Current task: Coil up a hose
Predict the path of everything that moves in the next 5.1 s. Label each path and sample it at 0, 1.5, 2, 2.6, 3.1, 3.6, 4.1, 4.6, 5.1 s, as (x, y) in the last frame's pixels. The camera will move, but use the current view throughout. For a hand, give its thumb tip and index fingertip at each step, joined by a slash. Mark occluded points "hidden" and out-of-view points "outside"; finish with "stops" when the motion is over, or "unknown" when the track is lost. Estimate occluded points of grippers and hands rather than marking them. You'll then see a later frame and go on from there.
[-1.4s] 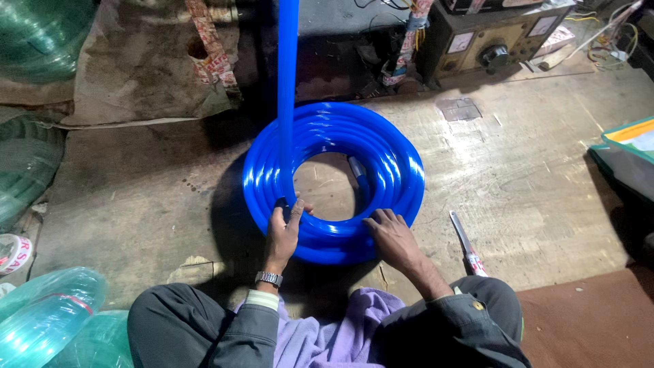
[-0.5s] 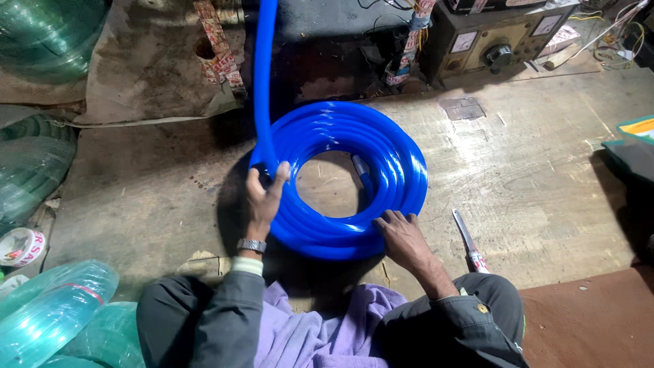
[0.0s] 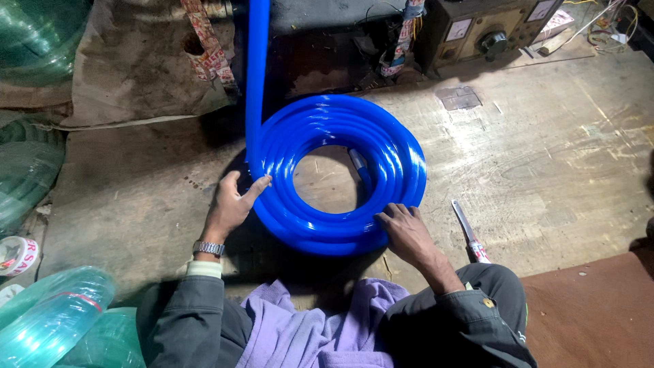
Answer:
blue hose: (334, 137) (324, 137) (326, 138) (323, 140) (323, 140) (322, 140) (323, 139) (320, 137) (318, 131)
left hand: (267, 180)/(251, 188) (272, 176)/(255, 173) (265, 177)/(248, 163) (263, 175)/(250, 165) (264, 180)/(252, 168) (262, 183)/(247, 170) (264, 183)/(252, 169) (254, 162)/(248, 155) (263, 158)/(260, 142)
right hand: (393, 234)/(379, 221) (360, 230)/(358, 227) (327, 241)/(323, 231) (325, 245)/(325, 236) (306, 242)/(305, 226) (301, 242)/(300, 231) (303, 241)/(302, 229) (303, 237)/(301, 223) (321, 91)/(306, 72)

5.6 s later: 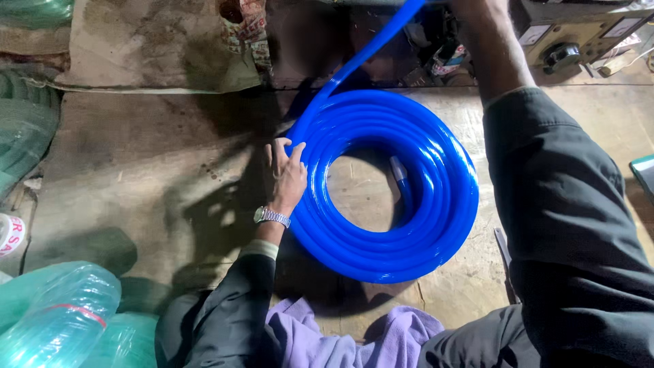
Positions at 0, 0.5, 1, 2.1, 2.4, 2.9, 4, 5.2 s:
left hand: (300, 163)/(303, 145) (295, 165)/(297, 142) (299, 166)/(300, 146) (291, 159)/(297, 146) (292, 162)/(297, 146) (292, 158)/(300, 143) (301, 200)/(295, 188) (313, 246)/(325, 241)
right hand: (429, 6)/(440, 6) (467, 17)/(475, 11) (466, 58)/(474, 51) (440, 100)/(454, 96) (440, 98)/(455, 95) (435, 108)/(448, 106) (487, 106)/(488, 110) (478, 137)/(485, 137)

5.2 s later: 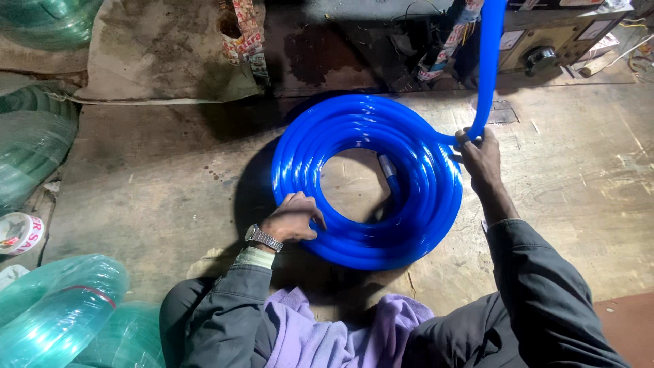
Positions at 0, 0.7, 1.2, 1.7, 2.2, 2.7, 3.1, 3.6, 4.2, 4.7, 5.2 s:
blue hose: (363, 140) (367, 138) (391, 141) (396, 144) (375, 137) (360, 141) (362, 139) (366, 138) stops
left hand: (309, 233)/(320, 230) (337, 162)/(345, 155) (458, 33)/outside (386, 87)/(411, 79) (413, 154)/(403, 153) (452, 178)/(442, 196) (412, 178)/(404, 200) (398, 182)/(396, 211) (376, 184)/(377, 201) (365, 184)/(369, 204) (362, 184)/(371, 205)
right hand: (455, 128)/(464, 130) (455, 155)/(466, 141) (428, 178)/(432, 160) (436, 173)/(455, 152) (438, 161)/(443, 162) (448, 161)/(453, 155) (433, 168)/(447, 169) (436, 175)/(445, 170) (437, 178)/(449, 165) (436, 178)/(441, 165) (437, 178)/(440, 164)

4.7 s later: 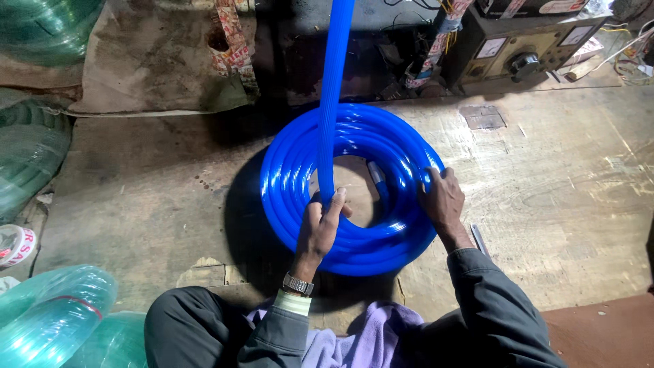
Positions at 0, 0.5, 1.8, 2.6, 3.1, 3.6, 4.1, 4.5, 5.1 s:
left hand: (343, 190)/(349, 209) (341, 190)/(351, 210) (298, 173)/(279, 186) (298, 173)/(293, 184) (296, 179)/(290, 184) (302, 180)/(286, 176) (291, 168)/(276, 156) (293, 176)/(281, 161) (291, 177)/(281, 163)
right hand: (421, 184)/(425, 171) (422, 183)/(424, 169) (386, 242)/(381, 231) (386, 245)/(384, 237) (385, 248)/(381, 240) (342, 252)/(339, 236) (332, 246)/(330, 237) (334, 246)/(330, 238) (308, 229)/(310, 216)

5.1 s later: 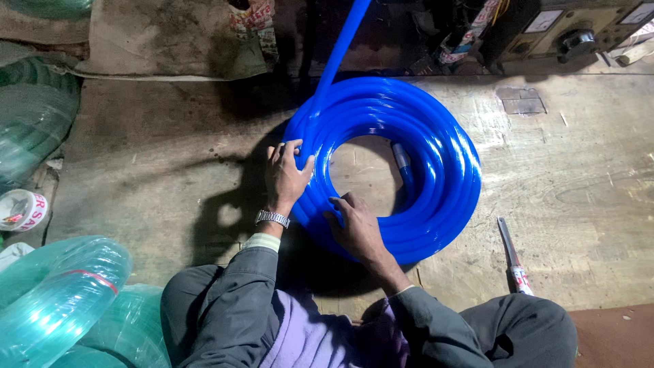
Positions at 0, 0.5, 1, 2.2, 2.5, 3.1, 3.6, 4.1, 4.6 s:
blue hose: (376, 127) (372, 126) (369, 124) stops
right hand: (327, 213)/(330, 200) (326, 213)/(326, 200) (324, 212)/(325, 201) (455, 29)/(465, 21) (465, 55)/(474, 45) (447, 74)/(457, 63) (444, 98)/(453, 86) (434, 100)/(447, 92) (432, 106)/(445, 100)

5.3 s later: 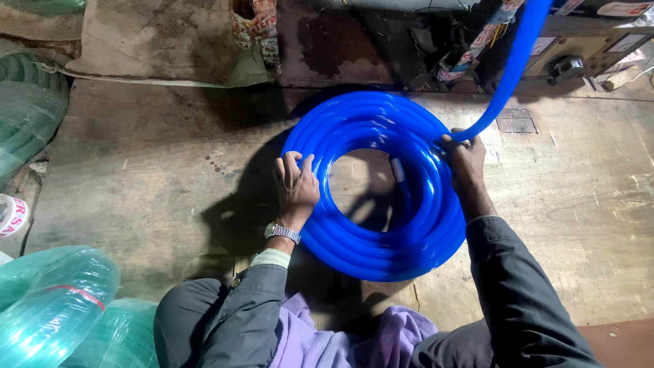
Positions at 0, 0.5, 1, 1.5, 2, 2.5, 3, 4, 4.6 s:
blue hose: (372, 139) (373, 140) (376, 144) (377, 145) (376, 146) (377, 147) (387, 147) (420, 157) (399, 142)
left hand: (308, 175)/(311, 159) (284, 162)/(291, 139) (318, 197)/(315, 186) (315, 199)/(310, 184) (334, 238)/(344, 234) (335, 240)/(343, 239) (384, 204)/(382, 208) (422, 202)/(437, 196) (364, 194)/(370, 191)
right hand: (441, 134)/(454, 129) (475, 123)/(490, 112) (503, 133)/(523, 132) (474, 161)/(494, 159) (463, 181)/(481, 177) (457, 201)/(477, 187) (457, 214)/(471, 201) (458, 206)/(474, 183) (450, 186)/(455, 184)

